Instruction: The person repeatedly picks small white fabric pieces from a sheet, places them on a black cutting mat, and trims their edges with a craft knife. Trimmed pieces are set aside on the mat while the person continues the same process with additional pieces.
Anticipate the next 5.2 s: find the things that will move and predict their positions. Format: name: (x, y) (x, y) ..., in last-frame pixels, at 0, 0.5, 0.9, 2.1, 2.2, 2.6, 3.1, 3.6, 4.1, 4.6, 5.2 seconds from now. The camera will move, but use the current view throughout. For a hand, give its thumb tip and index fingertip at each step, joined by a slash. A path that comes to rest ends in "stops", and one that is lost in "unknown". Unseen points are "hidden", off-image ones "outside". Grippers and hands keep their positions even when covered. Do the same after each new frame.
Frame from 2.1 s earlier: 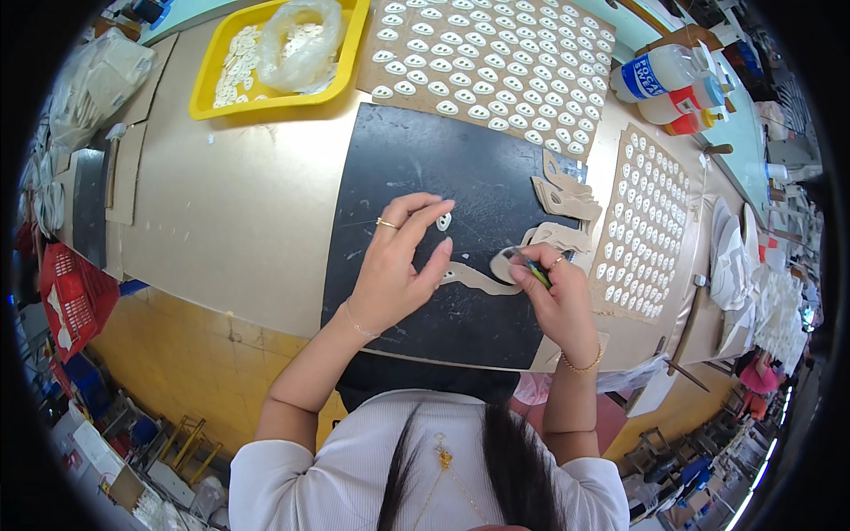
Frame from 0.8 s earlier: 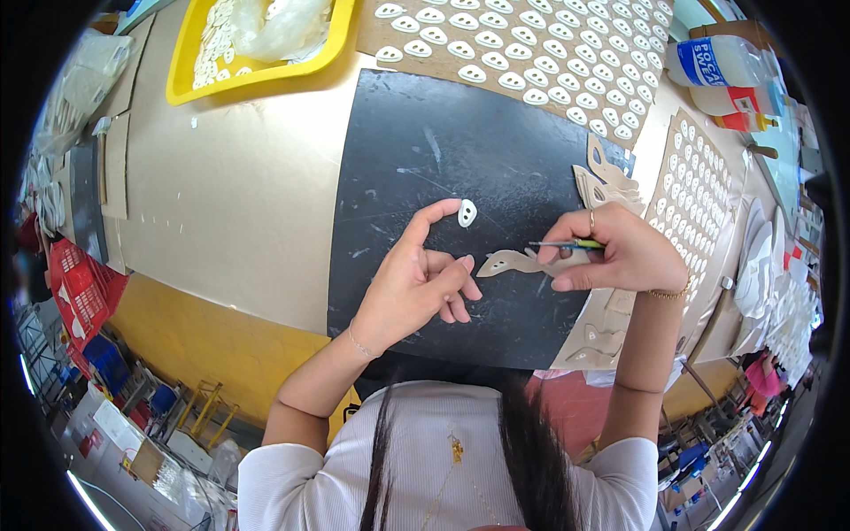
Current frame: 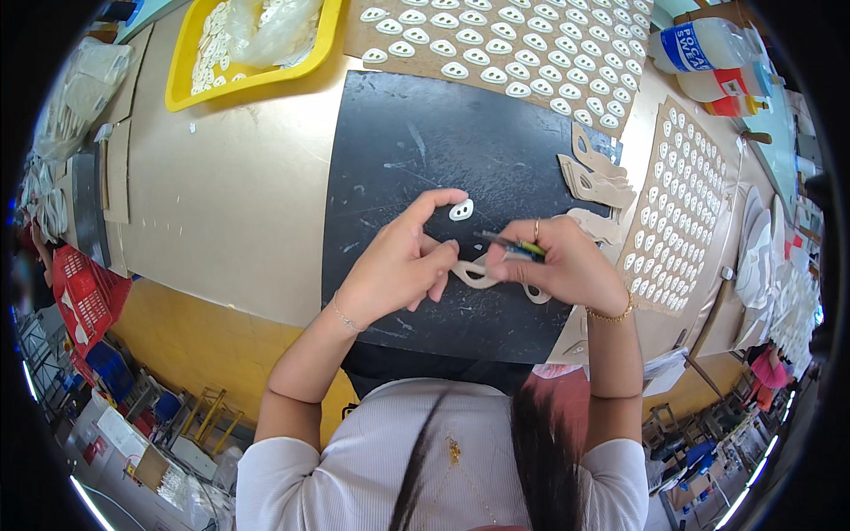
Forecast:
green-handled thread snips: (515, 246) (477, 205) (463, 189) (450, 181) (450, 181) (449, 179) (471, 181) (503, 152) (524, 196) (517, 190) (513, 189)
beige U-shaped fabric piece: (521, 275) (531, 251) (529, 227) (529, 221) (528, 221) (530, 221) (522, 231) (497, 181) (504, 169) (494, 176) (493, 176)
left hand: (452, 247)/(455, 205) (418, 259)/(432, 236) (424, 267)/(445, 236) (423, 268)/(449, 227) (423, 268)/(448, 228) (426, 267)/(451, 226) (434, 260)/(449, 225) (438, 259)/(451, 225) stops
right hand: (488, 274)/(491, 261) (467, 223)/(469, 213) (470, 205)/(473, 199) (460, 191)/(477, 185) (460, 191)/(477, 187) (465, 194)/(475, 184) (490, 206)/(485, 175) (492, 162)/(494, 141) (491, 205)/(513, 188) (488, 200)/(508, 193) (486, 200)/(506, 193)

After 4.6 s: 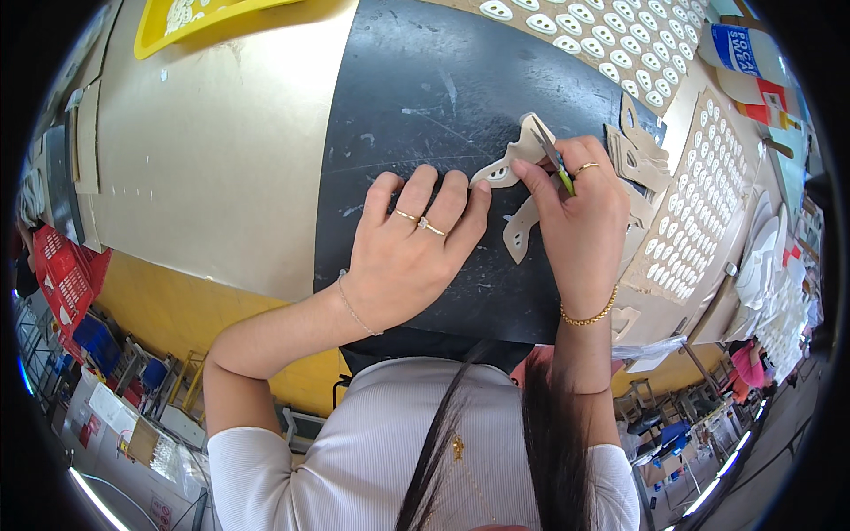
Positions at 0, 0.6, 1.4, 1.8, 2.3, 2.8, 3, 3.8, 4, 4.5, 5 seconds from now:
green-handled thread snips: (554, 157) (550, 155) (532, 148) (534, 147) (525, 146) (537, 157) (545, 237) (490, 224) (486, 240) (564, 217) (562, 208)
beige U-shaped fabric piece: (530, 137) (528, 137) (523, 127) (525, 125) (520, 123) (526, 130) (547, 142) stops
small white two-hole eyelet piece: (498, 174) (497, 173) (494, 170) (497, 171) (494, 168) (492, 162) stops
left hand: (456, 224)/(475, 188) (454, 221)/(472, 189) (456, 221)/(485, 185) (445, 223)/(483, 182) (442, 218)/(484, 172) (438, 205)/(491, 164) (434, 209)/(486, 167) (424, 209)/(475, 167) (436, 197)/(475, 162) (431, 202)/(472, 164) (433, 202)/(468, 164)
right hand: (520, 164)/(543, 158) (517, 163)/(541, 158) (508, 160)/(532, 149) (509, 159)/(532, 148) (503, 160)/(527, 145) (515, 168)/(541, 152) (521, 227)/(535, 209) (507, 220)/(495, 197) (506, 227)/(491, 208) (531, 207)/(529, 177) (524, 199)/(517, 171)

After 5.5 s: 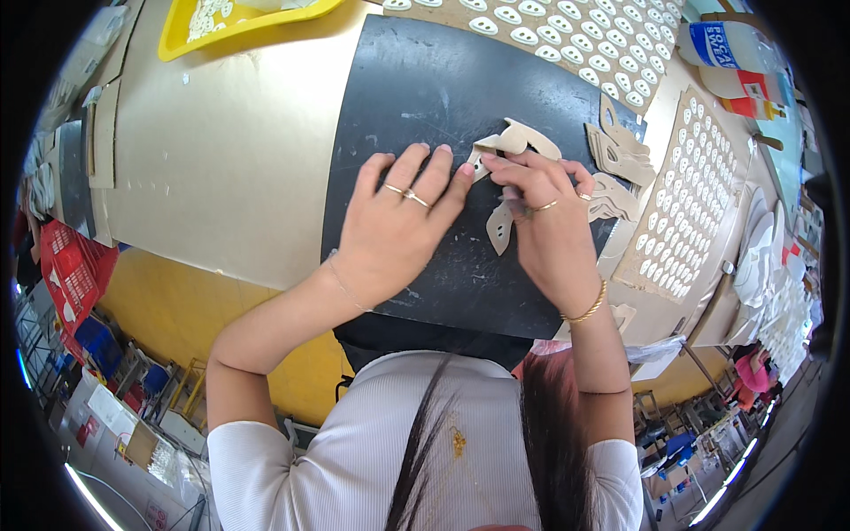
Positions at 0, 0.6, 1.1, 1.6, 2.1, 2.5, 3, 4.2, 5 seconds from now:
green-handled thread snips: (518, 206) (605, 161) (573, 146) (491, 220) (489, 223) (490, 221) (487, 221) (487, 219) (512, 213)
left hand: (430, 205)/(462, 168) (416, 202)/(463, 169) (445, 168)/(457, 135) (454, 157)/(449, 132) (453, 159)/(450, 133) (455, 154)/(449, 129) (454, 154)/(449, 130) (451, 161)/(448, 130) (456, 165)/(453, 134)
right hand: (510, 196)/(493, 171) (578, 158)/(586, 142) (548, 138)/(559, 134) (490, 211)/(485, 182) (491, 213)/(485, 182) (489, 212)/(486, 183) (489, 212)/(484, 183) (489, 212)/(488, 176) (513, 203)/(502, 174)

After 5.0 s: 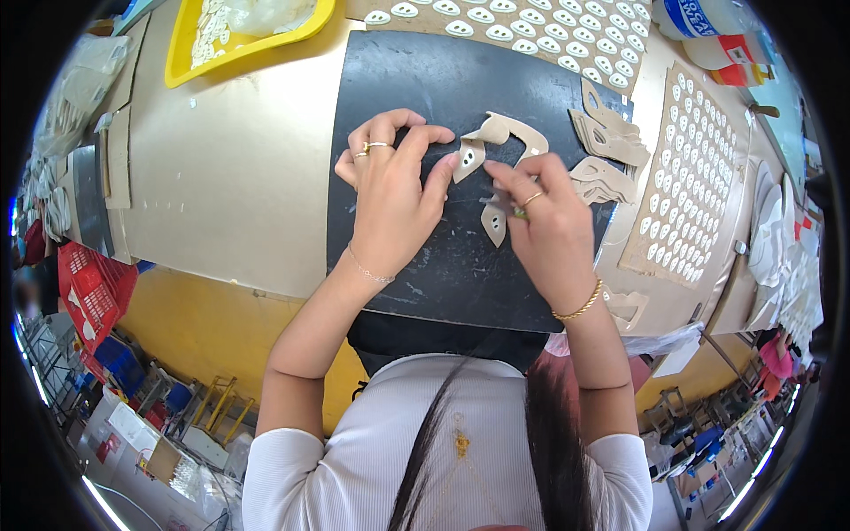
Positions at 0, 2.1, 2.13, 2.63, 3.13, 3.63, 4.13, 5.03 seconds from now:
green-handled thread snips: (506, 206) (646, 321) (646, 316) (640, 321) (638, 337) (651, 308) (648, 269) (642, 263)
beige U-shaped fabric piece: (523, 131) (646, 331) (647, 324) (659, 334) (654, 364) (674, 340) stops
small white two-hole eyelet piece: (469, 158) (584, 280) (582, 278) (593, 274) (578, 291) (585, 275) hidden hidden
small white two-hole eyelet piece: hidden (662, 256) (662, 256) (662, 256) (662, 256) (662, 256) (662, 256) (646, 244)
left hand: (449, 165)/(443, 136) (403, 132)/(406, 111) (403, 132)/(405, 112) (403, 127)/(400, 107) (404, 127)/(401, 107) (401, 127)/(398, 107) (582, 291)/(610, 279) (592, 284)/(609, 263)
right hand: (506, 197)/(492, 169) (634, 311)/(633, 310) (635, 307)/(633, 307) (628, 312)/(633, 309) (626, 325)/(624, 321) (643, 297)/(652, 298) (643, 270)/(650, 262) (639, 267)/(646, 251)

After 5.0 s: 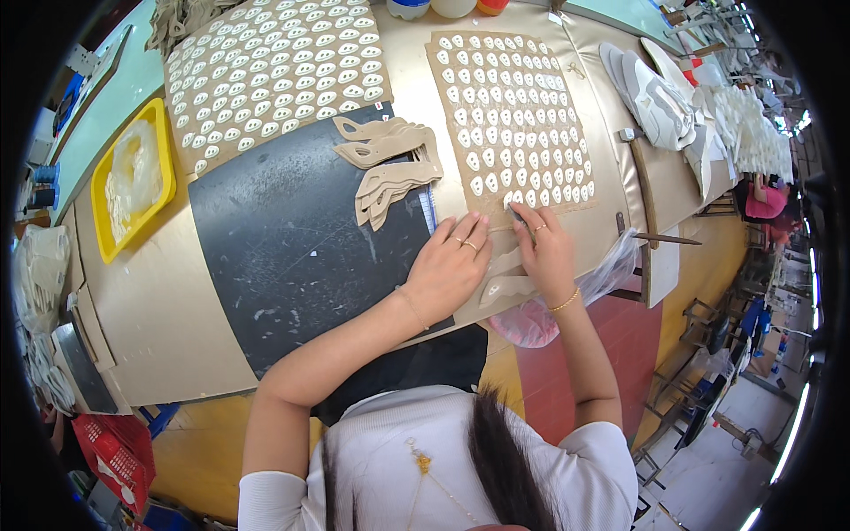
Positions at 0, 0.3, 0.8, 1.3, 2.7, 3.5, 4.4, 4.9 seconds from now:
green-handled thread snips: (518, 218) (519, 230) hidden hidden (426, 183) (426, 183) (356, 249) (356, 249)
small white two-hole eyelet piece: (509, 199) (499, 200) (374, 264) (312, 265) (306, 255) stops
beige U-shaped fabric piece: (398, 177) (398, 177) (398, 177) (398, 177) (397, 181) (374, 186) (333, 259) (333, 260)
left hand: (481, 266)/(485, 238) (479, 267)/(484, 242) (357, 318)/(348, 304) (323, 294)/(311, 274) (307, 262)/(268, 233) (296, 281)/(264, 254) (318, 301)/(305, 268) (319, 300)/(307, 266)
right hand: (517, 224)/(514, 205) (508, 223)/(508, 201) (405, 282)/(385, 263) (331, 281)/(326, 264) (418, 187)/(411, 163) (387, 194)/(386, 176) (329, 252)/(342, 252) (332, 254)/(344, 252)

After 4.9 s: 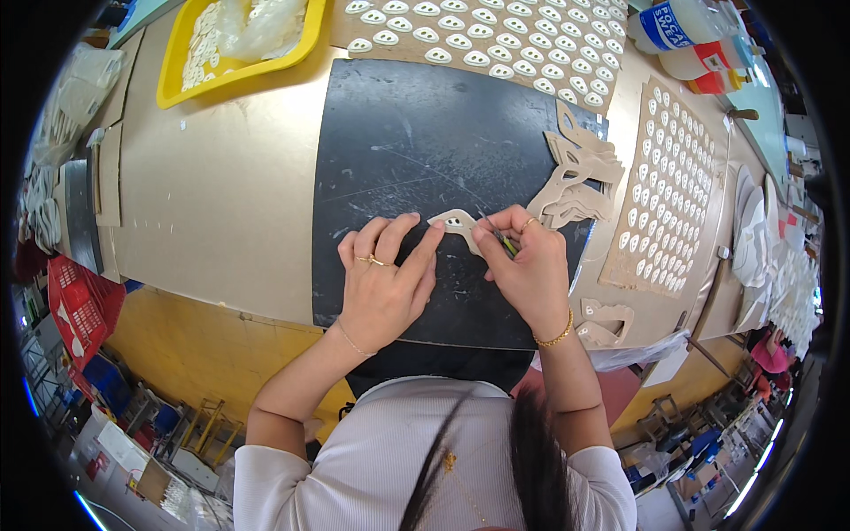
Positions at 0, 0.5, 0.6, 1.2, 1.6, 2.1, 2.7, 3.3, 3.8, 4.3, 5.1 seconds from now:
green-handled thread snips: (501, 238) (498, 238) (499, 238) (499, 228) (501, 222) (500, 217) (533, 237) hidden hidden hidden (530, 216)
beige U-shaped fabric piece: (474, 236) (473, 238) (473, 238) (475, 235) (475, 236) (475, 237) (505, 258) (520, 221) (522, 223) (520, 224) (504, 258)
left hand: (425, 263)/(439, 227) (423, 262)/(439, 226) (424, 261)/(440, 226) (432, 262)/(441, 226) (434, 262)/(441, 230) (426, 260)/(445, 226) (438, 273)/(451, 233) (433, 280)/(452, 235) (439, 220)/(433, 197) (438, 217)/(436, 198) (433, 221)/(429, 208)
right hand: (473, 229)/(484, 232) (474, 230)/(482, 232) (473, 230)/(483, 233) (472, 229)/(488, 232) (470, 225)/(488, 231) (470, 222)/(487, 231) (504, 246)/(504, 230) (475, 272)/(476, 263) (463, 266)/(470, 263) (468, 274)/(474, 266) (498, 217)/(496, 196)

